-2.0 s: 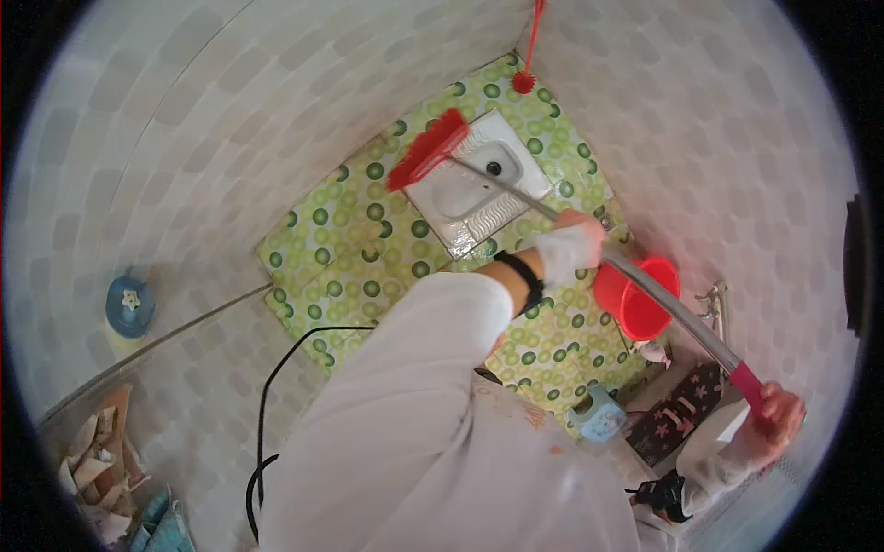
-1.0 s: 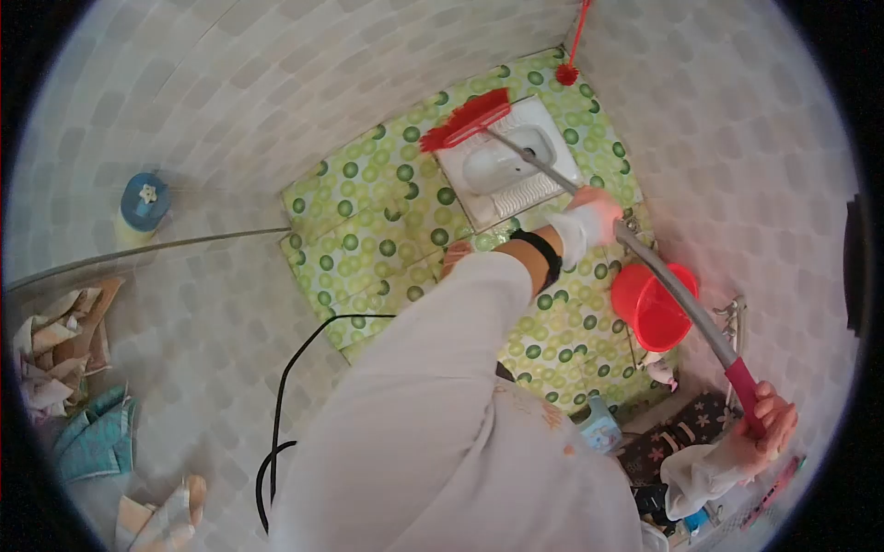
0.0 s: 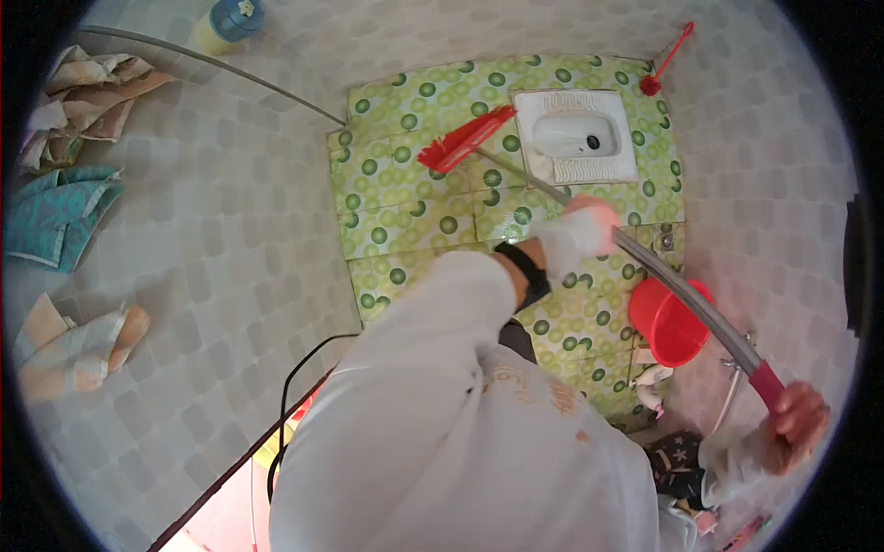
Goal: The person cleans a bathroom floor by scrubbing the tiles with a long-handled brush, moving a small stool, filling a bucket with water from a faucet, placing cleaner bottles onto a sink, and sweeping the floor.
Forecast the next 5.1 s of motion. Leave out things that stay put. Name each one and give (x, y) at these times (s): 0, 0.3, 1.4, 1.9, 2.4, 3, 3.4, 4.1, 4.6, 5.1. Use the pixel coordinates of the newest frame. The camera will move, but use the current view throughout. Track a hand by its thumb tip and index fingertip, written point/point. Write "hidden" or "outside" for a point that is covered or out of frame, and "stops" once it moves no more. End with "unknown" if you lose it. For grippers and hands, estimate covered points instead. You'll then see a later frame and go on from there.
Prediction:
long-handled red floor brush: (561, 199) (467, 205) (402, 272) (444, 358) (491, 387) (559, 444) (541, 460) (575, 430) (499, 450) (604, 456)
left hand: (605, 239)/(604, 231) (465, 193)/(461, 187) (442, 241)/(434, 236) (459, 313)/(457, 305) (505, 331)/(502, 328) (557, 398)/(558, 392) (543, 410)/(542, 401) (605, 432)/(609, 427) (500, 405)/(489, 398) (618, 448)/(623, 444)
right hand: (810, 419)/(791, 423) (599, 345)/(605, 351) (479, 497)/(495, 481) (531, 526)/(541, 516) outside/(555, 548) outside outside outside outside outside

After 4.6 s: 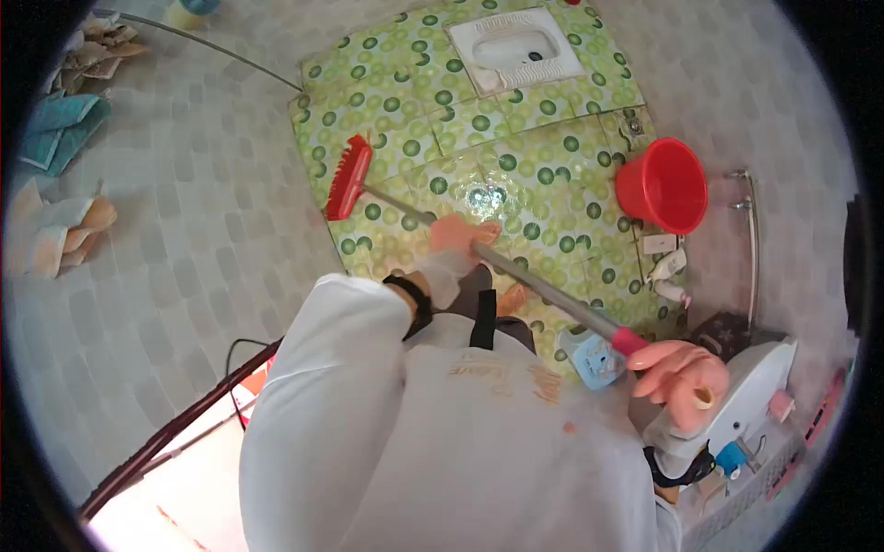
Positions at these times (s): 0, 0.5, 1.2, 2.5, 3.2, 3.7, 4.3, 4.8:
long-handled red floor brush: (486, 254) (634, 249) (627, 335) (491, 282) (383, 150) (392, 82) (461, 63) (462, 71)
left hand: (486, 249)/(471, 242) (652, 279)/(657, 273) (603, 319)/(604, 314) (491, 242)/(484, 243) (407, 156)/(400, 159) (403, 105)/(400, 108) (464, 79)/(462, 83) (465, 94)/(464, 94)
right hand: (674, 386)/(675, 394) (740, 497)/(722, 499) (742, 488)/(721, 497) (770, 299)/(745, 322) outside outside unknown

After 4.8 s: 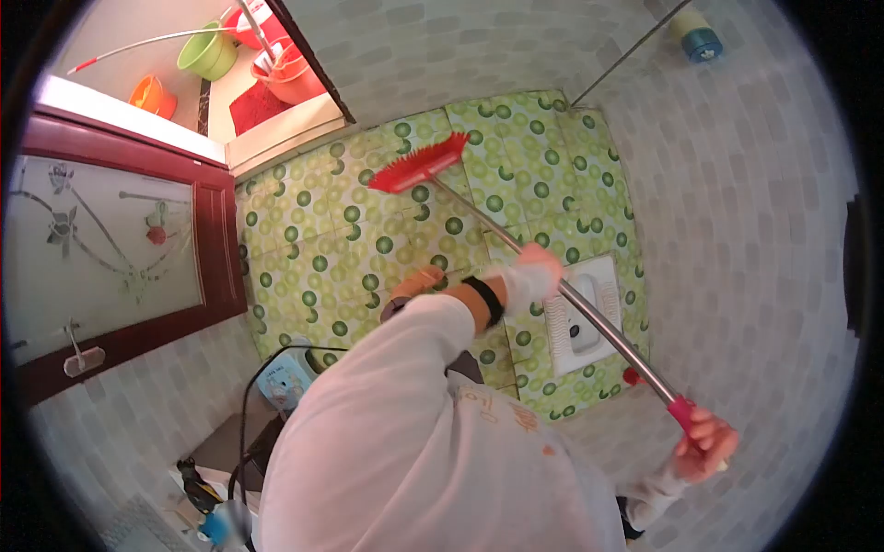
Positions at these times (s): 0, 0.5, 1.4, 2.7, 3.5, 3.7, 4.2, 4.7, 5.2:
long-handled red floor brush: (566, 290) (423, 201) (280, 167) (472, 96) (436, 180) (457, 134) (450, 230) (490, 126) (533, 224)
left hand: (544, 282)/(544, 280) (427, 207)/(424, 201) (310, 178)/(308, 177) (464, 125)/(459, 124) (426, 197)/(418, 202) (448, 157)/(438, 156) (439, 233)/(433, 234) (520, 86)/(515, 88) (508, 232)/(501, 239)
right hand: (716, 435)/(704, 438) (626, 277)/(618, 297) (366, 54)/(372, 80) outside/(625, 9) (577, 75)/(584, 81) (618, 18)/(626, 31) (591, 45)/(607, 64) unknown

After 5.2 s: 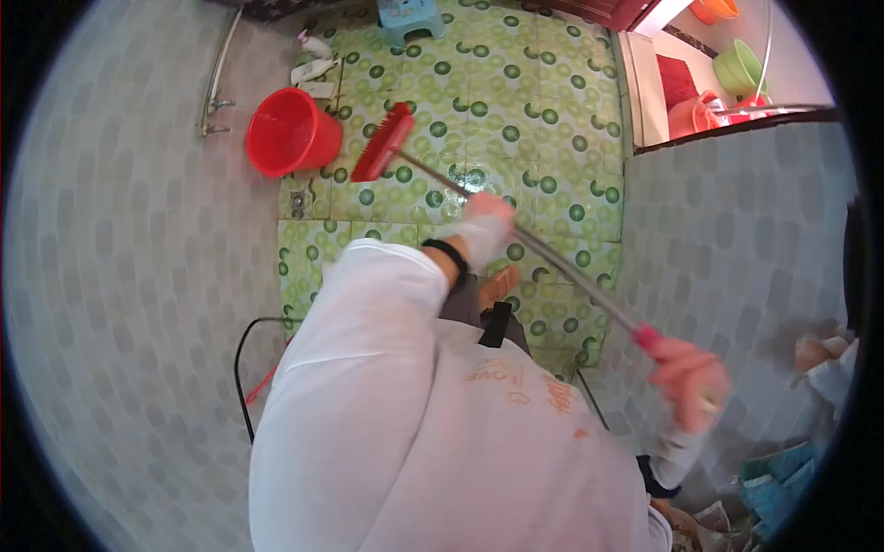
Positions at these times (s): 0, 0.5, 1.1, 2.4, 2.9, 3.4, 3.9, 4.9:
long-handled red floor brush: (522, 235) (465, 205) (478, 211) (323, 265) (333, 211) (485, 123) outside outside
left hand: (505, 228)/(500, 220) (477, 212)/(474, 204) (493, 218)/(491, 215) (349, 252)/(347, 247) (358, 213)/(359, 210) (498, 139)/(497, 138) outside/(431, 1) outside
right hand: (692, 369)/(678, 358) (709, 334)/(693, 352) (805, 314)/(774, 355) (388, 264)/(408, 270) (447, 100)/(463, 149) unknown

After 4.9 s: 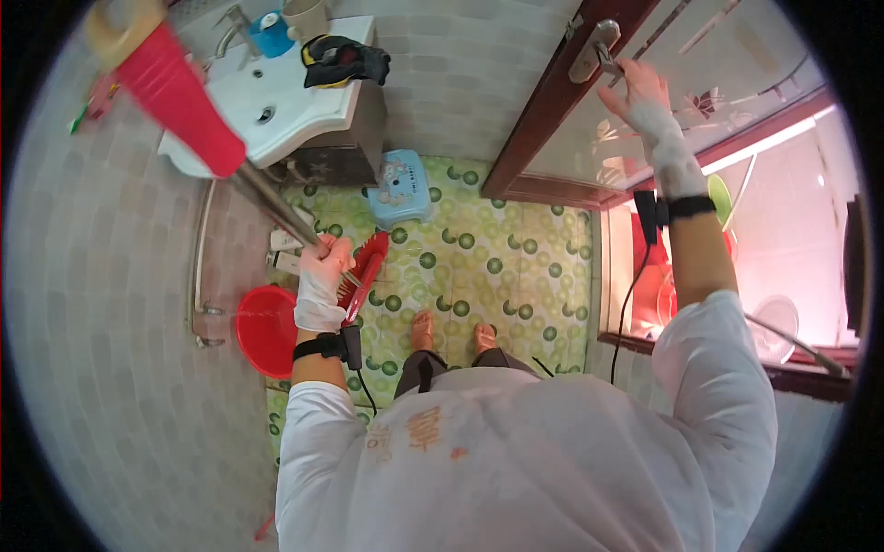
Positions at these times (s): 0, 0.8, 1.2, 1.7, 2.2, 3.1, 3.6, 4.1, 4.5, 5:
long-handled red floor brush: (293, 225) (584, 301) (679, 351) (675, 291) (658, 214) (682, 214) (663, 276) (633, 289) (603, 301) (548, 275)
dark red door with frosted glass: (663, 97) (746, 248) (681, 265) stops
left hand: (345, 236)/(341, 249) (577, 307)/(568, 297) (647, 357)/(647, 350) (638, 307)/(640, 302) (625, 240)/(624, 235) (662, 242)/(662, 240) (636, 288)/(635, 292) (608, 294)/(609, 291) (548, 297)/(544, 279) (229, 315)/(214, 319)
right hand: (608, 86)/(621, 61) (746, 342)/(749, 337) (802, 445)/(819, 409) (803, 388)/(781, 396) (800, 282)/(785, 289) (826, 275)/(815, 288) (791, 388)/(774, 393) (741, 415)/(722, 423) (730, 453)/(741, 413) (626, 359)/(612, 339)

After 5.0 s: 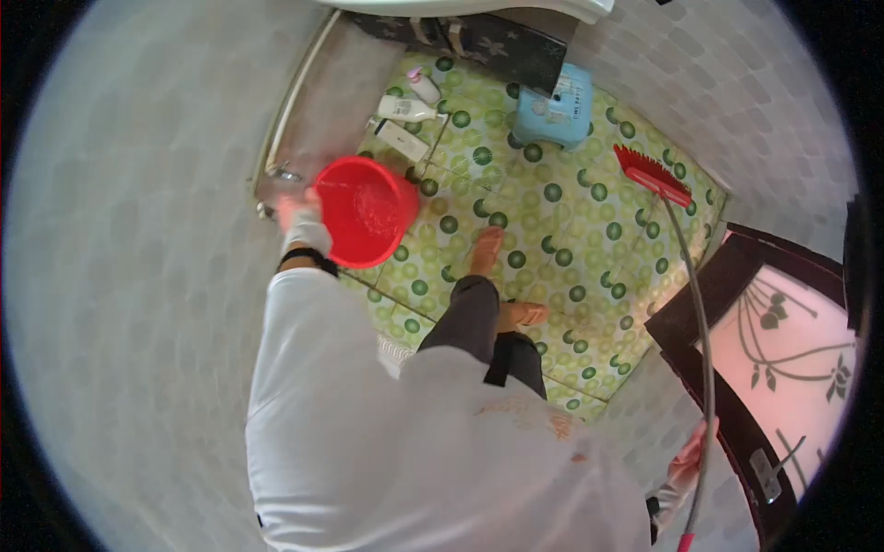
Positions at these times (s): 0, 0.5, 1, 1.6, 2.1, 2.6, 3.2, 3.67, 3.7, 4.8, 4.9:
long-handled red floor brush: (700, 315) (685, 255) (679, 282) (686, 288) (694, 299) (660, 289) (619, 272) (597, 236) (595, 237) (555, 161) (553, 160)
small blue plastic stool: (555, 106) (555, 106) (555, 106) (553, 103) (577, 143) (606, 279) (592, 294) (592, 294) (592, 294) hidden hidden
metal faucet handle: (265, 211) (276, 174) (269, 213) stops
left hand: (308, 191)/(287, 191) (288, 155)/(278, 167) (490, 133)/(478, 121) (518, 104)/(526, 107) (559, 163)/(554, 150) (572, 279)/(565, 252) (441, 259)/(436, 252) (440, 267)/(435, 269) (439, 258)/(435, 260) (442, 122)/(442, 119) (437, 106)/(433, 102)
right hand: (714, 443)/(714, 415) (699, 286)/(703, 275) (684, 321)/(689, 312) (685, 322)/(692, 309) (690, 337)/(694, 330) (660, 332)/(664, 314) (635, 332)/(631, 316) (632, 298)/(629, 289) (633, 308)/(630, 299) (567, 165)/(577, 161) (569, 162)/(577, 159)

